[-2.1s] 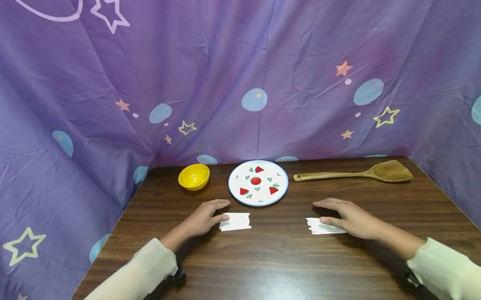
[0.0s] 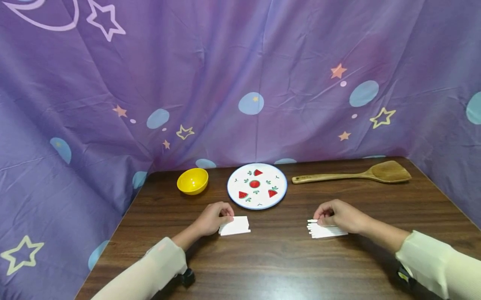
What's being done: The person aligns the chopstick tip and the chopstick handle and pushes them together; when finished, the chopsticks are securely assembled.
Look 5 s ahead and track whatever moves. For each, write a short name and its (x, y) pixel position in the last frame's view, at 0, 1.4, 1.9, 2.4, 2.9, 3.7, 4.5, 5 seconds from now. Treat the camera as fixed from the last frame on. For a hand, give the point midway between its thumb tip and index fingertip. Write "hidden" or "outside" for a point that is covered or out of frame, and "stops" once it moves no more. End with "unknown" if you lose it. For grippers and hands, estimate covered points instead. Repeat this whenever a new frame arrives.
white chopstick handle: (233, 217) (230, 205) (241, 203) (254, 202) (257, 201) stops
white chopstick tip: (322, 221) (315, 205) (304, 203) (292, 201) (286, 201) stops
left hand: (240, 215) (244, 204) (257, 203) (268, 201) (272, 201) stops
right hand: (320, 220) (313, 203) (303, 203) (289, 203) (284, 202) stops

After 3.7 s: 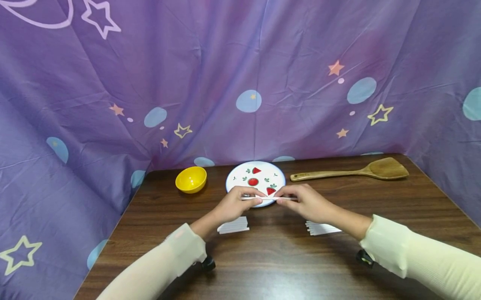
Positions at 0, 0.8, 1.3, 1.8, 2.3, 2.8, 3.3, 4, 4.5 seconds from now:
white chopstick handle: (255, 198) (256, 199) (257, 198) (259, 199) (259, 199) (255, 200) (252, 212) (262, 227) (258, 235)
white chopstick tip: (283, 198) (282, 198) (281, 198) (281, 198) (280, 199) (281, 200) (279, 191) (265, 195) (262, 205)
left hand: (270, 198) (271, 199) (273, 199) (275, 200) (274, 201) (269, 197) (267, 205) (271, 211) (267, 210)
right hand: (281, 199) (282, 201) (283, 200) (282, 200) (281, 202) (280, 201) (283, 191) (270, 180) (272, 183)

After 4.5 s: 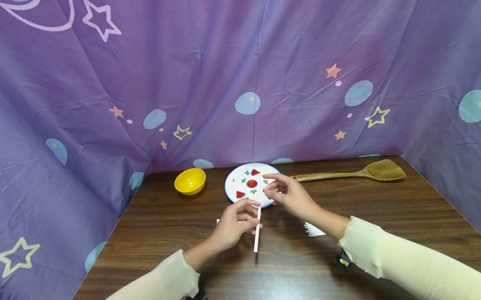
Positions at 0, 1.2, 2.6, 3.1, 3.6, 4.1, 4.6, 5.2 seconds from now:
white chopstick handle: (257, 236) (195, 244) (186, 246) stops
white chopstick tip: (260, 206) (199, 213) (193, 218) stops
left hand: (266, 211) (206, 224) (202, 229) (209, 218) (234, 215) (242, 216) stops
right hand: (270, 185) (311, 213) (313, 219) stops

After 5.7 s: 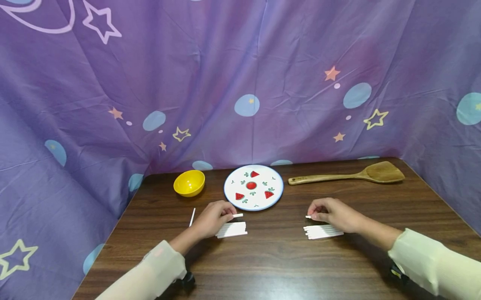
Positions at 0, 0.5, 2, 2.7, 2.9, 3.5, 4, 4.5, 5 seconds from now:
white chopstick handle: (229, 217) (232, 212) (254, 210) (258, 212) (257, 211) (258, 212) (258, 215) stops
white chopstick tip: (319, 217) (316, 215) (284, 209) (283, 211) (282, 210) (282, 212) (281, 214) stops
left hand: (241, 214) (248, 209) (270, 210) (272, 211) (272, 211) (272, 212) (273, 214) stops
right hand: (314, 215) (311, 212) (280, 209) (279, 210) (280, 211) (281, 213) (280, 216) stops

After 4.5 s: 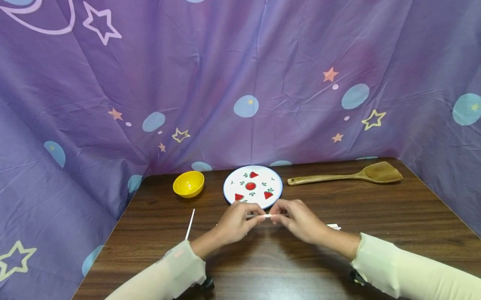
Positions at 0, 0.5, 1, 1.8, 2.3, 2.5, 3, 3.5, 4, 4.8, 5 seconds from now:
white chopstick handle: (257, 216) (257, 217) (252, 217) (262, 243) (256, 245) (247, 247) (217, 253) (196, 254) (190, 252) (185, 251) (185, 251)
white chopstick tip: (280, 216) (279, 217) (280, 211) (267, 209) (259, 214) (250, 214) (223, 218) (205, 221) (200, 224) (196, 223) (195, 223)
left hand: (272, 216) (271, 217) (265, 214) (273, 221) (268, 220) (259, 223) (231, 230) (213, 230) (209, 230) (206, 229) (205, 231)
right hand: (277, 216) (276, 217) (280, 212) (273, 192) (277, 193) (285, 198) (305, 212) (312, 220) (312, 221) stops

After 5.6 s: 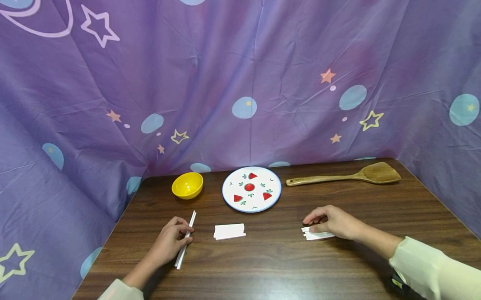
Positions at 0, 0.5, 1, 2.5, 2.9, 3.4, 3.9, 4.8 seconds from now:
white chopstick handle: hidden hidden hidden (231, 225) (230, 224) (235, 218) (242, 217) (257, 215)
white chopstick tip: hidden hidden hidden (317, 227) (316, 225) (311, 216) (297, 214) (284, 215)
left hand: (202, 232) (207, 226) (232, 222) (241, 224) (242, 223) (250, 215) (260, 214) (271, 214)
right hand: (311, 225) (311, 225) (311, 226) (312, 226) (310, 223) (306, 214) (293, 213) (278, 214)

